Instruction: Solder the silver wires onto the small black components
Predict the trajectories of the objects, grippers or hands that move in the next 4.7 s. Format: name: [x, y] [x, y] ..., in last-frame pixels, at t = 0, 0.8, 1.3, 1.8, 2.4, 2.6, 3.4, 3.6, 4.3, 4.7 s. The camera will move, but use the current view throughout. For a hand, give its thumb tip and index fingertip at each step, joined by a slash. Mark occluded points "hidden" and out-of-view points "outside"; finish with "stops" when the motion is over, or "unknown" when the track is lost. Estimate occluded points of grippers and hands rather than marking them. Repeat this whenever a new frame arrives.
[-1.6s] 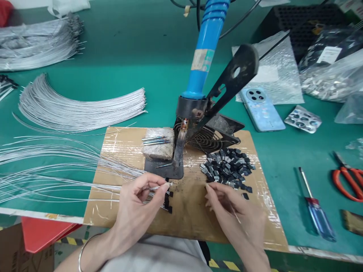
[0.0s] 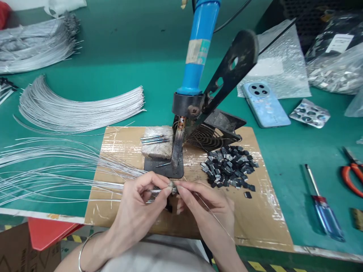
thin solder wire: [211, 212] [208, 208] [208, 207] stops
silver wire strands: [94, 182] [92, 176] [93, 171] [94, 169] [93, 169] [92, 168] [91, 168] stops
small black component: [174, 190] [174, 176] [174, 172] stops
left hand: [170, 188]/[170, 197] [166, 176]/[166, 183] [168, 172]/[169, 177] [168, 170]/[170, 174] [168, 170]/[169, 175] stops
right hand: [178, 187]/[175, 187] [197, 185]/[196, 202] [190, 183]/[194, 198] stops

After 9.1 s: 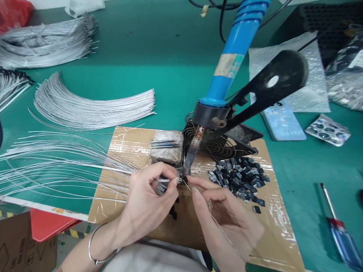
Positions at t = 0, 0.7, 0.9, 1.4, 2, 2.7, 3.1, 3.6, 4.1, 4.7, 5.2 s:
thin solder wire: [213, 217] [212, 217] [212, 217] [245, 210] [284, 210] [280, 208] [244, 225] [209, 229] [212, 227] [213, 225] [216, 221]
silver wire strands: [96, 165] [95, 165] [95, 165] [88, 173] hidden hidden hidden hidden hidden hidden hidden
silver wire strands: hidden hidden hidden hidden hidden [78, 125] [62, 150] [85, 164] [91, 166] [95, 165] [97, 163]
small black component: [184, 180] [184, 181] [183, 180] [170, 183] hidden hidden hidden hidden hidden hidden hidden
left hand: [175, 179]/[177, 187] [175, 180]/[176, 188] [175, 180]/[177, 187] [163, 180]/[166, 186] [124, 122]/[127, 124] [111, 115]/[112, 119] [116, 183]/[109, 192] [141, 195]/[136, 205] [153, 204]/[147, 210] [175, 200]/[176, 212] [178, 199]/[174, 207]

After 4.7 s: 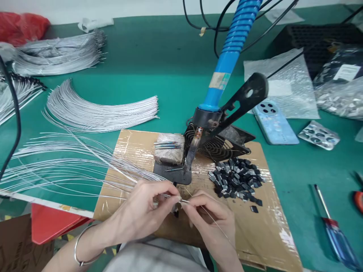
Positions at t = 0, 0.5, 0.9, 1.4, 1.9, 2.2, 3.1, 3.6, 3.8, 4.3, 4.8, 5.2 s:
thin solder wire: [213, 220] [215, 215] [220, 200] [209, 205] [209, 204] [212, 205] [210, 205] [209, 205] [209, 204] [212, 206] stops
silver wire strands: [105, 162] [107, 161] [107, 160] [108, 172] [107, 173] [107, 173] [107, 176] stops
left hand: [177, 196]/[178, 208] [180, 196]/[176, 203] [176, 188]/[173, 194] [177, 189]/[174, 197] [179, 190]/[174, 200] [179, 192]/[174, 202] [177, 186]/[176, 197] stops
right hand: [183, 203]/[186, 216] [194, 199]/[192, 213] [237, 191]/[202, 198] [188, 193]/[183, 189] [187, 193]/[183, 196] [189, 192]/[186, 200] [190, 187]/[182, 187] [185, 191]/[181, 191] [186, 192]/[182, 192] stops

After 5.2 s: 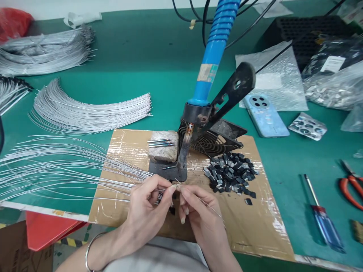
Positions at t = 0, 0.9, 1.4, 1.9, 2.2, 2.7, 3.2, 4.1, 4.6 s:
thin solder wire: [205, 203] [232, 212] [244, 215] [238, 210] [216, 203] [213, 205] stops
silver wire strands: [99, 179] [100, 182] [99, 181] [101, 179] [103, 178] [104, 181] [103, 181] [102, 166] [102, 164]
small black component: hidden hidden [212, 191] [205, 188] [183, 183] [178, 185] [177, 185] [179, 175] [180, 172]
left hand: [170, 187]/[171, 197] [170, 184]/[169, 192] [166, 182]/[168, 186] [168, 182]/[169, 188] [169, 182]/[170, 189] [173, 184]/[174, 192] [174, 184]/[173, 192] [173, 173]/[173, 179] [173, 170]/[174, 175]
right hand: [183, 189]/[178, 192] [219, 192]/[198, 189] [220, 190]/[223, 190] [205, 188]/[205, 183] [188, 184]/[185, 181] [182, 183]/[178, 181] [182, 182]/[176, 179] [190, 183]/[194, 196] [190, 180]/[194, 194]

